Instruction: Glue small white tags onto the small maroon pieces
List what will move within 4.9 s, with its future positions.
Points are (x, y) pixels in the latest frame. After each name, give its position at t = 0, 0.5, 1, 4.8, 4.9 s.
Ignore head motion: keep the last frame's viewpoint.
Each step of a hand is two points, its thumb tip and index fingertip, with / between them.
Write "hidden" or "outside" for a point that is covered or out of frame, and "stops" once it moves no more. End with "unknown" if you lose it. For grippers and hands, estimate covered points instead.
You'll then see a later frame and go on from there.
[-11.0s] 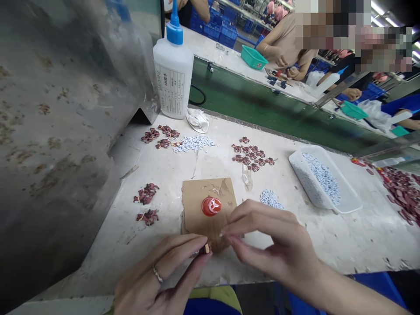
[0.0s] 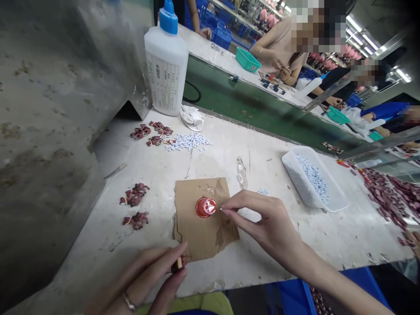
small white tag: (221, 209) (216, 206) (213, 243) hidden hidden
right hand: (229, 211)/(224, 214) (225, 208)/(216, 211) (220, 241)/(217, 248) (224, 208)/(217, 210) (226, 209)/(219, 212)

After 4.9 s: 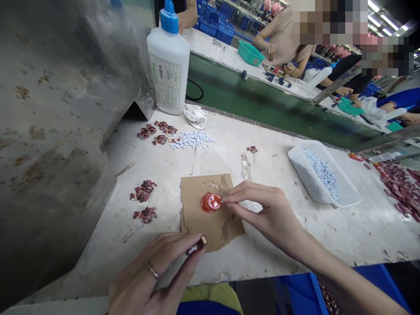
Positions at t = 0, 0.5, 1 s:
small maroon piece: (198, 245) (214, 242) (218, 241)
small white tag: (220, 202) (223, 236) (221, 237)
left hand: (194, 250)/(202, 239) (206, 248)/(212, 238) (209, 250)/(216, 245)
right hand: (230, 204)/(223, 206) (231, 241)/(228, 243) (234, 249)/(220, 243)

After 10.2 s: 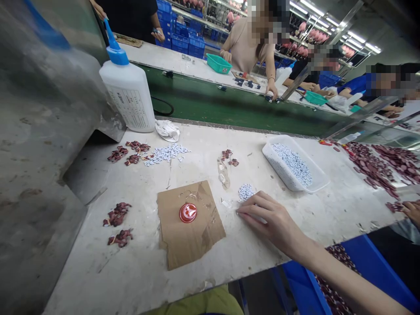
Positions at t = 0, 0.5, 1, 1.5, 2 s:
small maroon piece: hidden hidden hidden (168, 263) (179, 261)
small white tag: (237, 211) (237, 215) (200, 209) (193, 212) (185, 252)
right hand: (245, 212)/(237, 214) (242, 216)/(238, 220) (203, 210)/(201, 214) (201, 210)/(195, 215) (190, 256)/(186, 261)

